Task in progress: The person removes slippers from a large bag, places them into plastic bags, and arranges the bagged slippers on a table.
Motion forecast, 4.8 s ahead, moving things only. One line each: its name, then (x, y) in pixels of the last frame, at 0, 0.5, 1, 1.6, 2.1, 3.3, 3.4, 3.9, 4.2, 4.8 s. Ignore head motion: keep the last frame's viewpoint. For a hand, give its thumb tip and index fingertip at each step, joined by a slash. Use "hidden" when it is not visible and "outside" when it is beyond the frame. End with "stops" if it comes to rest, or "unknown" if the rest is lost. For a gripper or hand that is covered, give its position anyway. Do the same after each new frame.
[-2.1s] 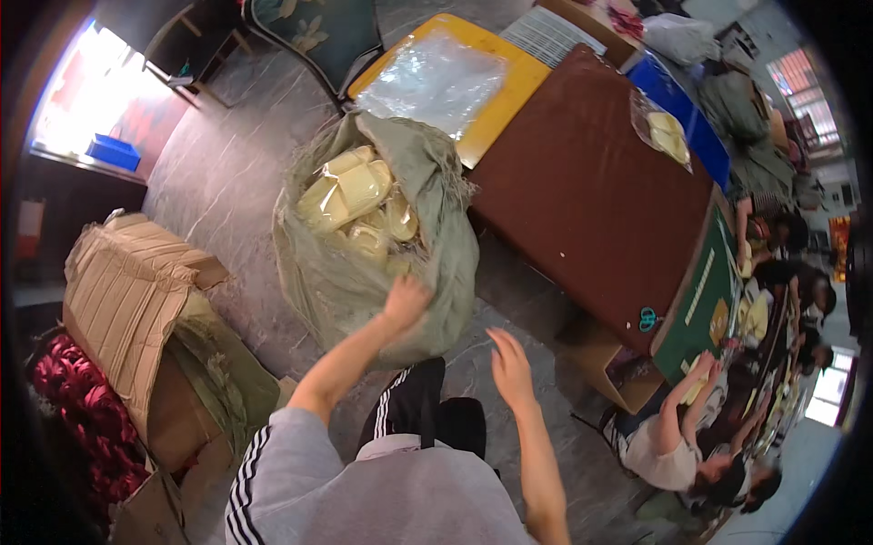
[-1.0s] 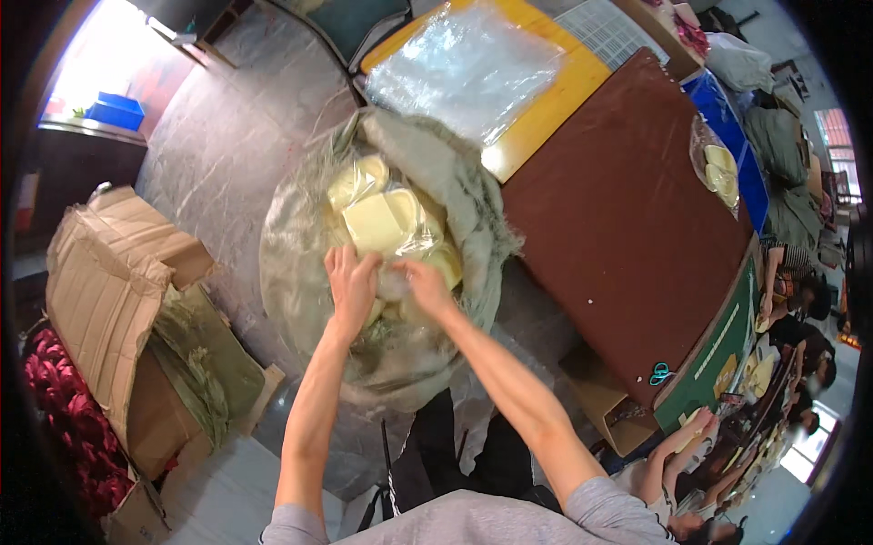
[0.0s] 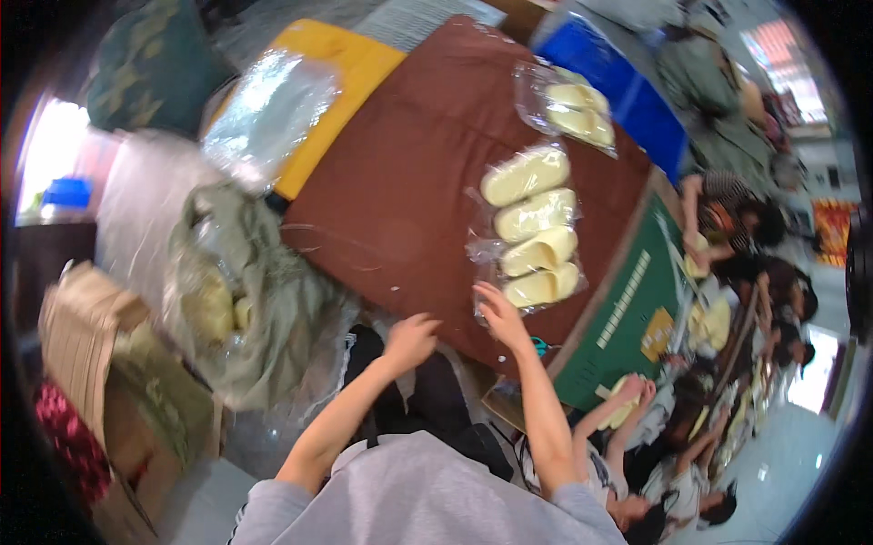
pair of yellow slippers: (540, 268) (544, 271) (554, 287) (695, 329) (669, 338) (669, 338) (669, 338) (669, 338) (669, 338) hidden
pair of yellow slippers: (529, 195) (529, 195) (529, 195) (529, 195) (608, 233) (691, 310) (694, 313) (579, 263) stops
clear plastic bag: (529, 270) (528, 274) (556, 271) (695, 328) (731, 331) hidden hidden hidden hidden hidden
clear plastic bag: (522, 198) (522, 198) (522, 198) (522, 198) (627, 236) (712, 323) (716, 328) (745, 331) (666, 299) (402, 129)
left hand: (433, 337)/(440, 322) (427, 307)/(427, 301) (501, 277)/(499, 281) (557, 226)/(580, 206) (629, 233)/(644, 227) (626, 359)/(636, 346) (609, 361)/(613, 351) (580, 351)/(579, 342) (562, 315)/(559, 294) (258, 311)/(260, 304)
right hand: (483, 308)/(477, 289) (587, 275)/(583, 269) (596, 286)/(595, 286) (726, 351)/(726, 353) (750, 366)/(750, 365) (728, 321)/(725, 327) (734, 334)/(731, 337) (767, 339)/(764, 353) (604, 308)/(619, 311) (395, 119)/(397, 104)

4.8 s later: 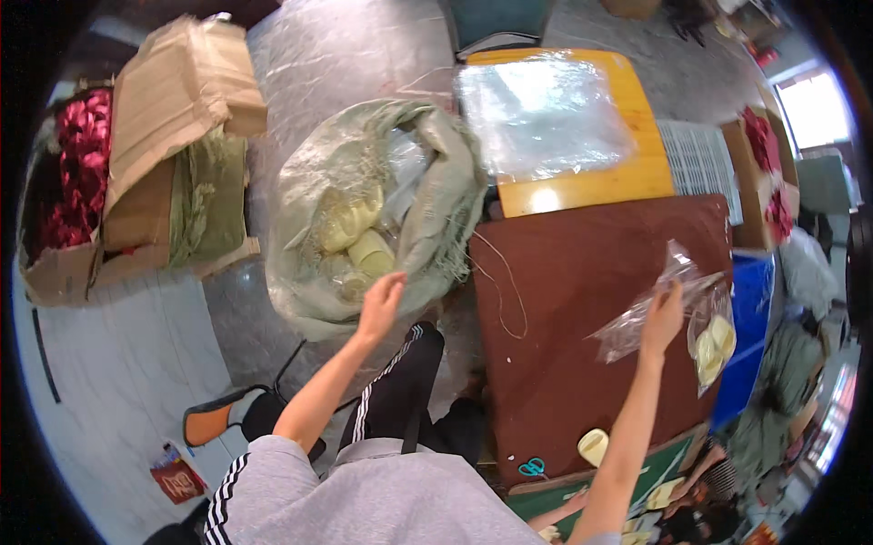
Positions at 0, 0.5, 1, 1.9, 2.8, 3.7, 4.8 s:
green woven sack: (375, 215) (375, 212) (363, 203) (376, 218) (344, 217) (368, 234) (368, 234)
clear plastic bag: (657, 307) (574, 114) (521, 110) (521, 110) (521, 110) (521, 110) hidden
pair of grey slippers: (404, 170) (404, 170) (404, 170) (404, 170) (404, 170) (382, 189) (566, 436)
pair of pink slippers: hidden hidden hidden (310, 216) (310, 216) (296, 218) (633, 384)
pair of yellow slippers: hidden hidden (346, 213) (346, 213) (346, 213) (330, 249) (596, 354)
pair of yellow slippers: hidden hidden hidden (345, 178) (345, 178) (337, 192) (584, 410)
clear plastic bag: hidden hidden hidden (392, 171) (392, 171) (378, 183) (579, 445)
clear plastic bag: hidden hidden hidden (300, 210) (300, 210) (296, 212) (631, 375)
clear plastic bag: hidden hidden hidden (352, 220) (352, 220) (330, 252) (595, 336)
left hand: (402, 286)/(406, 278) (365, 242)/(357, 232) (307, 178)/(302, 156) (275, 193)/(286, 199) (274, 298)/(269, 287) (305, 250)/(310, 239) (551, 419)/(556, 414)
right hand: (659, 288)/(668, 278) (545, 117)/(546, 106) (410, 154)/(384, 122) (403, 205)/(397, 199) (395, 148)/(384, 133) (341, 248)/(344, 228) (585, 468)/(590, 464)

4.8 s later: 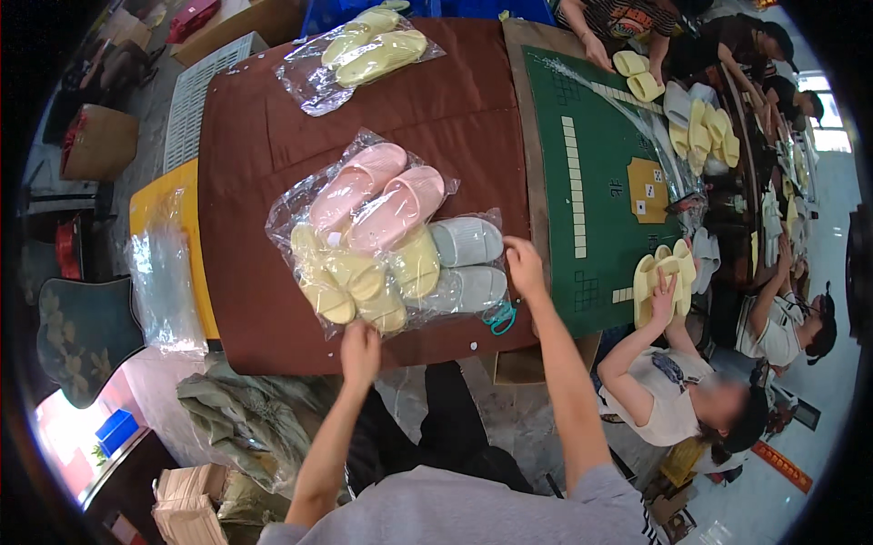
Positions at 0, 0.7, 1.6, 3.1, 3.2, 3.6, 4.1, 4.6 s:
pair of grey slippers: (464, 266) (582, 263) (584, 222) stops
pair of pink slippers: (378, 198) (378, 198) (378, 198) (457, 208) (465, 205) (596, 178) (577, 223) (577, 223)
clear plastic bag: (457, 266) (591, 247) (477, 216) (445, 190) (457, 182) (648, 174) (486, 232) (309, 244)
clear plastic bag: (371, 193) (371, 193) (371, 193) (448, 196) (459, 188) (639, 172) (488, 232) (314, 244)
left hand: (372, 334)/(371, 324) (556, 331)/(529, 287) (357, 268)/(355, 250) (454, 265)/(451, 262) (456, 258)/(452, 253) (605, 187)/(599, 180) (401, 247)/(400, 236) (302, 321)/(304, 322)
right hand: (501, 253)/(502, 240) (642, 317)/(645, 301) (490, 336)/(483, 327) (515, 234)/(520, 228) (520, 238)/(526, 233) (665, 256)/(674, 252) (467, 316)/(467, 306) (373, 308)/(379, 300)

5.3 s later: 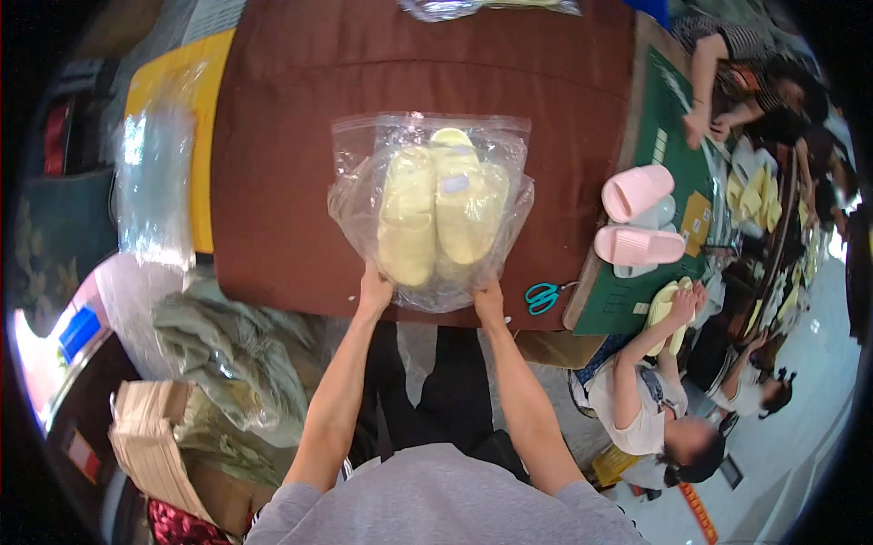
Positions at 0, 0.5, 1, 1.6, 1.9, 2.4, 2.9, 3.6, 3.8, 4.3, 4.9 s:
pair of yellow slippers: (436, 211) (550, 156) (714, 193) (668, 203) (668, 203) (668, 203) (668, 203) hidden hidden hidden hidden
pair of yellow slippers: (461, 191) (597, 149) (734, 217) (712, 190) (712, 190) (712, 190) hidden hidden hidden hidden hidden
clear plastic bag: (431, 218) (530, 159) (778, 223) (689, 137) (460, 185) (424, 206) (408, 205) (160, 183) (117, 188) (160, 175) (159, 204)
clear plastic bag: (431, 218) (579, 165) (797, 242) (748, 178) (480, 194) (413, 207) (393, 207) (117, 217) (97, 208) (137, 194) (136, 224)
clear plastic bag: (431, 204) (566, 135) (761, 206) (674, 121) (459, 184) (425, 206) (410, 205) (181, 170) (130, 176) (176, 163) (170, 195)
left hand: (392, 274)/(379, 253) (539, 206)/(539, 187) (747, 191)/(744, 166) (621, 126)/(627, 109) (363, 215)/(365, 201) (342, 250)/(344, 233) (341, 216)/(316, 201) (129, 239)/(124, 241) (81, 248)/(67, 251) (168, 253)/(155, 249) (174, 265)/(166, 261)
right hand: (474, 288)/(480, 269) (597, 248)/(606, 231) (752, 278)/(763, 263) (654, 284)/(655, 267) (462, 291)/(465, 271) (462, 232)/(480, 232) (445, 243)/(470, 246) (192, 200)/(195, 186) (132, 171)/(137, 160) (191, 122)/(197, 101) (182, 183)/(188, 165)

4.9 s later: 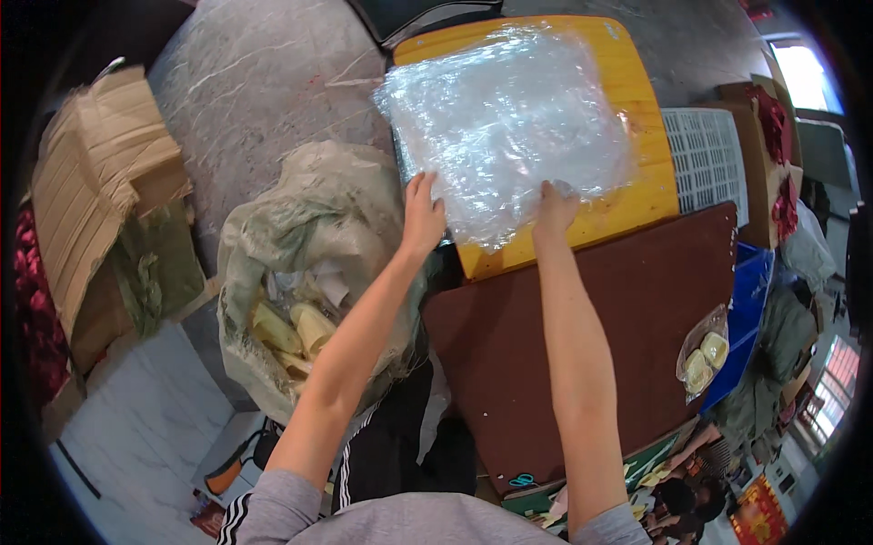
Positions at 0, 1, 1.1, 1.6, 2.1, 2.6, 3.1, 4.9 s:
green woven sack: (316, 279) (316, 279) (316, 279) (347, 285) (333, 308) (328, 306) (315, 314) (330, 310)
clear plastic bag: (505, 136) (494, 168) stops
left hand: (438, 202)/(433, 176) (310, 394)/(301, 382) (292, 383)/(273, 371) (275, 362)/(281, 354) (269, 387)/(263, 381) (257, 349)/(253, 336) (221, 355)/(234, 348) (192, 268)/(201, 260)
right hand: (542, 181)/(560, 182) (465, 475)/(463, 466) (449, 480)/(447, 471) (344, 393)/(326, 374) (360, 444)/(358, 437) (380, 430)/(378, 422) (267, 261)/(260, 254) (271, 438)/(258, 424)

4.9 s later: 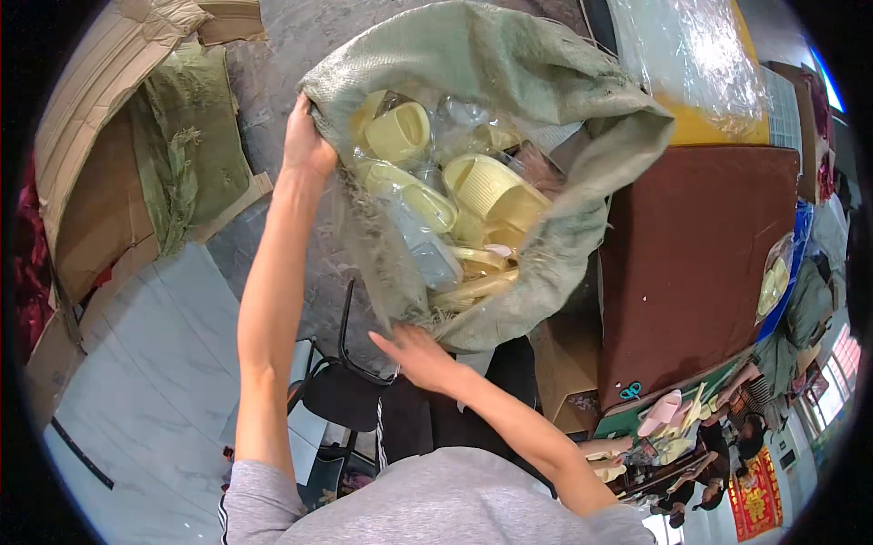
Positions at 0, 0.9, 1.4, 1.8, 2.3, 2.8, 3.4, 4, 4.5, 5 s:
green woven sack: (477, 177) (469, 194) (463, 192) (482, 186) (477, 176) stops
bundle of bagged yellow and grey slippers: (457, 225) (457, 225) (457, 225) (457, 225) (457, 225) (474, 222) (473, 212) (684, 300) (691, 345) (689, 336)
left hand: (307, 90)/(330, 76) (278, 217)/(270, 198) (385, 315)/(388, 309) (382, 349)/(385, 339) (420, 240)/(444, 210) (414, 241)/(432, 199) (421, 236)/(440, 222) (697, 392)/(729, 386) (731, 360)/(748, 360) (596, 351)/(594, 338)
right hand: (406, 356)/(385, 337) (398, 345)/(403, 342) (530, 322)/(522, 304) (569, 338)/(577, 316) (549, 257)/(544, 222) (510, 294)/(501, 239) (520, 266)/(516, 219) (663, 423)/(718, 404) (707, 395)/(724, 376) (649, 400)/(648, 398)

